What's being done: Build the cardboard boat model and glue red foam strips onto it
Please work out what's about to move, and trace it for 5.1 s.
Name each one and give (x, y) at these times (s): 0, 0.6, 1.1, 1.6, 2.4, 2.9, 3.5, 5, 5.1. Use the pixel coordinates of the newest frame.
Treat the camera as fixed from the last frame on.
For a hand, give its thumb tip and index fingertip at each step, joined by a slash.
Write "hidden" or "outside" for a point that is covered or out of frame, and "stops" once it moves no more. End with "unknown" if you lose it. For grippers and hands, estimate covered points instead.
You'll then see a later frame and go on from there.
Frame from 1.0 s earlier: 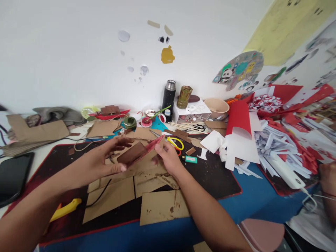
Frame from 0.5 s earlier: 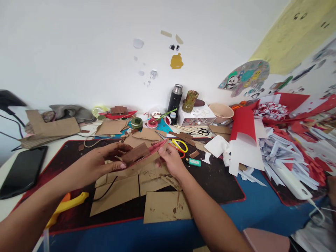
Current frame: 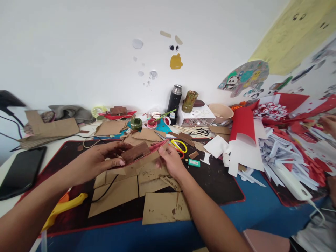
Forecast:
red cardboard boat with brown cabin: (136, 156) (134, 160) (135, 162) (135, 163) (134, 165) (135, 166) (137, 166) (141, 159) (140, 159)
left hand: (126, 159)/(134, 147) (121, 159)/(137, 146) (128, 162)/(146, 153) (128, 160)/(146, 150) (129, 163)/(148, 156) (128, 161)/(147, 157) (125, 159)/(145, 156) (140, 163)/(144, 164) (140, 162)/(144, 163)
right hand: (158, 146)/(152, 148) (156, 149)/(152, 152) (156, 149)/(152, 153) (157, 148)/(152, 152) (157, 148)/(153, 153) (156, 149)/(153, 154) (158, 147)/(154, 154) (141, 163)/(144, 146) (141, 163)/(143, 146)

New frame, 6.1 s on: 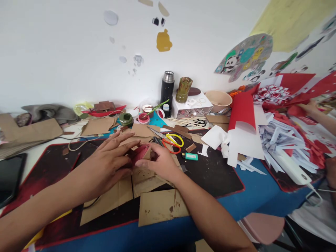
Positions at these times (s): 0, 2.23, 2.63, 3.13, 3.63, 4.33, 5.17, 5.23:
red cardboard boat with brown cabin: (132, 158) (125, 161) (128, 153) (127, 152) (127, 153) (124, 156) stops
left hand: (130, 165)/(133, 166) (135, 135)/(136, 127) (106, 156)/(105, 149) (117, 160)/(118, 166) (118, 160)/(115, 166) (112, 153)/(119, 150) (111, 156)/(118, 149) (113, 156)/(119, 148)
right hand: (132, 164)/(135, 148) (138, 156)/(142, 150) (150, 143)/(149, 144) (148, 144)/(148, 145) (149, 143)/(148, 145) (146, 150)/(151, 151) (145, 151)/(146, 148) (144, 152)/(143, 146)

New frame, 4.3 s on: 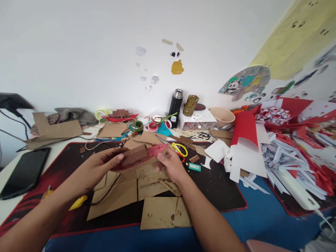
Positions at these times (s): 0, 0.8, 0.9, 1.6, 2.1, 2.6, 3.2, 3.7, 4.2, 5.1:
red cardboard boat with brown cabin: (136, 157) (136, 158) (136, 158) (135, 161) (134, 162) (133, 164) (133, 160) (133, 161) (133, 162) (141, 159)
left hand: (128, 153)/(131, 152) (128, 155)/(130, 151) (130, 155)/(131, 151) (132, 156)/(131, 153) (132, 154)/(132, 153) (133, 153)/(133, 156) (126, 166)/(128, 152) (125, 161)/(130, 153) (125, 160)/(126, 155) (133, 167)/(133, 153)
right hand: (156, 154)/(159, 156) (155, 154)/(154, 153) (154, 155)/(152, 151) (151, 158)/(148, 152) (152, 158)/(149, 151) (151, 159)/(147, 150) (154, 157)/(152, 155) (153, 158)/(150, 151) (152, 160)/(148, 152) (159, 149)/(156, 156)

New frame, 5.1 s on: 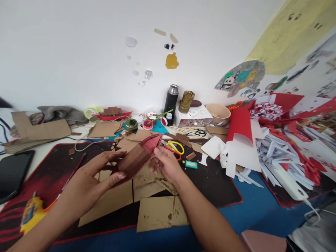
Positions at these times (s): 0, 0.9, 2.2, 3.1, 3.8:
red cardboard boat with brown cabin: (134, 160) (130, 170) (129, 149) (133, 153) (133, 153)
left hand: (126, 169)/(126, 154) (126, 143)/(127, 145) (104, 149)/(112, 153) (131, 167)/(132, 140) (123, 157)/(126, 142)
right hand: (153, 149)/(151, 155) (153, 148)/(144, 153) (155, 149)/(150, 152) (153, 148)/(150, 155) (152, 149)/(149, 156)

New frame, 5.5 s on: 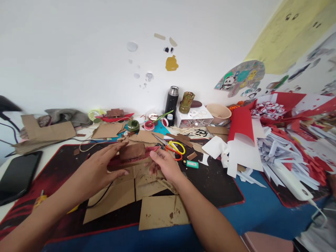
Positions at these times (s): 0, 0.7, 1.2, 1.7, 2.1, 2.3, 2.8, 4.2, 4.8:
red cardboard boat with brown cabin: (132, 154) (100, 149) (118, 153) (128, 150) (129, 150) (127, 150) (125, 152) (125, 152) (128, 149)
yellow hot glue gun: (41, 204) (41, 204) (41, 204) (41, 204) (41, 204) (41, 204) (41, 204) (57, 192) (51, 194)
left hand: (128, 165)/(127, 142) (98, 156)/(93, 136) (113, 161)/(113, 143) (123, 161)/(124, 140) (118, 159)/(120, 139) (119, 160)/(121, 140) (70, 194)/(70, 191) (76, 199)/(89, 190) (126, 153)/(127, 137)
right hand: (149, 151)/(147, 157) (152, 148)/(147, 147) (149, 150)/(145, 151) (150, 150)/(146, 152) (150, 150)/(147, 153) (150, 150)/(148, 153) (149, 150)/(148, 154) (148, 152)/(146, 155) (155, 144)/(151, 148)

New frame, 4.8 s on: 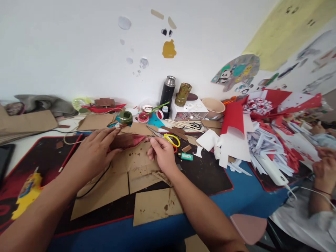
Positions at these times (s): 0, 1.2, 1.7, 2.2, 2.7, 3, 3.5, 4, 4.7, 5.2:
red cardboard boat with brown cabin: (121, 141) (123, 140) (122, 141) (122, 141) (115, 137) (118, 140) (126, 144) (121, 144) (120, 143) (123, 144)
left hand: (119, 146)/(119, 129) (116, 146)/(119, 136) (119, 150)/(121, 134) (120, 152)/(119, 130) (115, 145)/(108, 127) (120, 151)/(116, 130) (120, 148)/(121, 136) (114, 142)/(113, 137) (112, 144)/(110, 134) (113, 145)/(113, 133)
right hand: (150, 137)/(146, 141) (197, 221)/(192, 217) (167, 212)/(170, 194) (166, 178)/(167, 176) (133, 143)/(135, 141) (129, 139)/(133, 140) (138, 139)/(140, 142) (138, 141)/(141, 147) (139, 139)/(141, 142) (143, 135)/(144, 132)

